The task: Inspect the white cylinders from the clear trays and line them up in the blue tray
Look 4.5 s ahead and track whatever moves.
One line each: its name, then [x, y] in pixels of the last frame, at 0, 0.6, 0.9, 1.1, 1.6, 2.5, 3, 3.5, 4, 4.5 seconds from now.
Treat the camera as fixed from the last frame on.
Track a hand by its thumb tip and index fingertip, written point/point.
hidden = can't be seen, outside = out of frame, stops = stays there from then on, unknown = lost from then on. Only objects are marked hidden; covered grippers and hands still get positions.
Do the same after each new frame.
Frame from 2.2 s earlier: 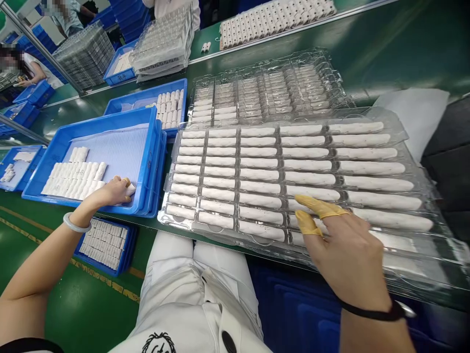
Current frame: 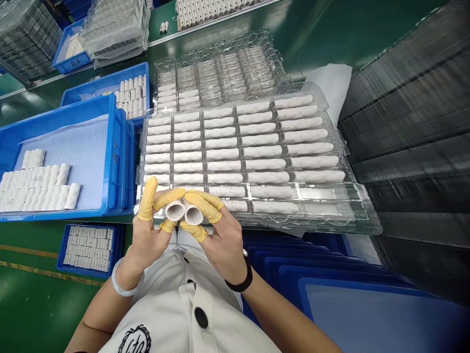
short white cylinder: [175, 211] [175, 210] [175, 210] [174, 209] [159, 205] [172, 202] [174, 207] stops
short white cylinder: [194, 216] [194, 213] [193, 211] [193, 211] [200, 208] [200, 204] [201, 208] [201, 214] [207, 214] [206, 217]
left hand: [179, 217]/[152, 178] [180, 216]/[155, 179] [180, 215]/[157, 178] [179, 217]/[160, 182] [153, 186]/[159, 187] [160, 199]/[178, 191] [163, 199]/[173, 194] [165, 192]/[181, 202] [170, 197]/[175, 203] [169, 196]/[173, 200]
right hand: [185, 218]/[183, 196] [185, 216]/[185, 190] [184, 216]/[187, 188] [185, 215]/[186, 189] [206, 186]/[191, 194] [198, 194]/[193, 195] [199, 189]/[192, 197] [205, 188]/[186, 195] [185, 213]/[191, 201] [183, 216]/[192, 206]

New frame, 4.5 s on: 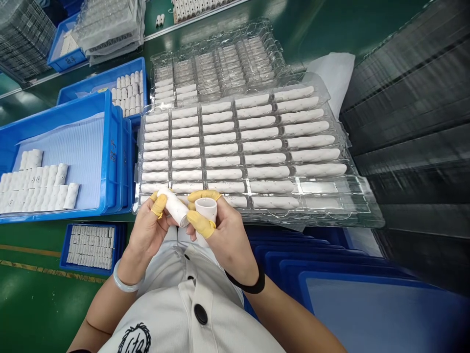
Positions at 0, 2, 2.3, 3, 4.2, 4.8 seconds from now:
short white cylinder: [174, 206] [119, 193] [119, 193] hidden hidden hidden
short white cylinder: [206, 214] [121, 169] [121, 169] hidden hidden hidden
long white cylinder: hidden hidden hidden [142, 184] [168, 206] [167, 203]
right hand: [181, 214]/[190, 203] [124, 105]/[131, 104] unknown

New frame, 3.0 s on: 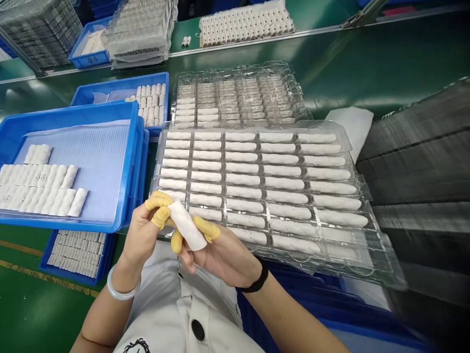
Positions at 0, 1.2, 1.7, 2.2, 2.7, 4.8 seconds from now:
long white cylinder: [187, 226] [210, 251] [208, 246] [215, 246] [212, 243] [352, 222]
short white cylinder: [78, 202] [78, 202] [78, 202] [78, 202] [78, 202] [83, 190]
left hand: [171, 209]/[174, 210] [184, 234]/[184, 226] [193, 241]/[186, 222] [188, 236]/[187, 227] [185, 237]/[184, 229] [97, 197]/[86, 172]
right hand: [190, 213]/[177, 238] [222, 241]/[200, 239] [207, 251]/[204, 236] [213, 252]/[210, 235] [214, 250]/[223, 226] [330, 231]/[325, 217]

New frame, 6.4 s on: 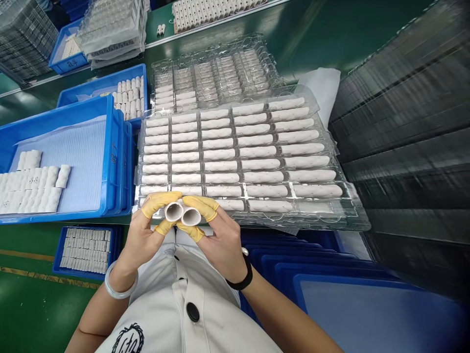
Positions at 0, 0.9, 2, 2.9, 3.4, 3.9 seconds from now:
short white cylinder: [174, 212] [177, 209] [173, 214] [170, 212] [171, 214] [166, 203]
short white cylinder: [191, 217] [203, 208] [189, 207] [186, 209] [188, 211] [184, 217]
left hand: [174, 219]/[177, 197] [168, 198]/[177, 198] [187, 212]/[185, 206] [179, 208]/[185, 207] [183, 211]/[187, 208] [185, 218]/[191, 202]
right hand: [181, 218]/[180, 201] [199, 192]/[196, 200] [190, 193]/[187, 206] [186, 190]/[184, 205] [185, 190]/[185, 206] [181, 198]/[177, 218]

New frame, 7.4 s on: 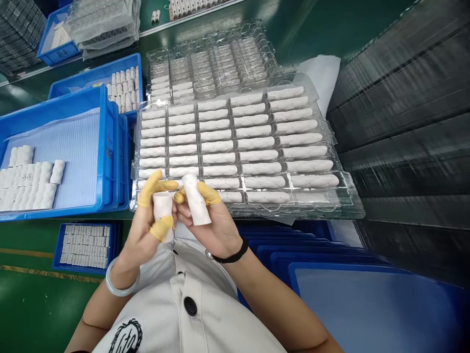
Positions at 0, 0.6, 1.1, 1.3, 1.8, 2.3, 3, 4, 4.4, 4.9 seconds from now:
short white cylinder: [163, 213] [166, 196] [169, 193] [167, 192] [164, 195] [159, 209] [152, 231] [167, 192] [163, 194] [172, 197]
short white cylinder: [196, 200] [184, 198] [185, 196] [184, 196] [193, 202] [190, 202] [194, 205] [198, 202] stops
left hand: [168, 209]/[165, 173] [158, 188]/[167, 178] [155, 185]/[169, 180] [154, 185]/[168, 179] [158, 181]/[174, 183] unknown
right hand: [193, 182]/[183, 196] [186, 183]/[179, 186] [186, 186]/[181, 182] [185, 185]/[181, 181] [192, 184]/[178, 193] [203, 174]/[179, 190] [189, 189]/[189, 196] [207, 181]/[186, 181] [203, 180]/[189, 186] [202, 178]/[183, 181]

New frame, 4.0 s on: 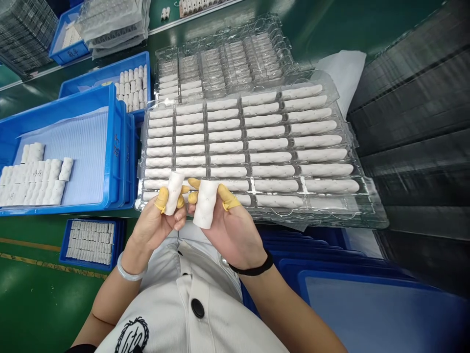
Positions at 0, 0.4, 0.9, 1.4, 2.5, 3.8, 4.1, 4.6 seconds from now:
short white cylinder: [206, 204] [205, 204] [204, 203] [203, 200] [201, 201] [202, 200] [203, 199] [338, 189]
left hand: [168, 185]/[184, 201] [172, 188]/[182, 196] [179, 191]/[183, 194] [175, 185]/[182, 201] [165, 179]/[185, 190] [162, 185]/[181, 194] [163, 184]/[182, 198] [173, 187]/[182, 187]
right hand: [215, 183]/[193, 182] [211, 181]/[196, 187] [210, 180]/[190, 182] [211, 184]/[196, 179] [223, 173]/[199, 180] [216, 179]/[199, 180] [211, 184]/[198, 180] [327, 202]/[321, 179]

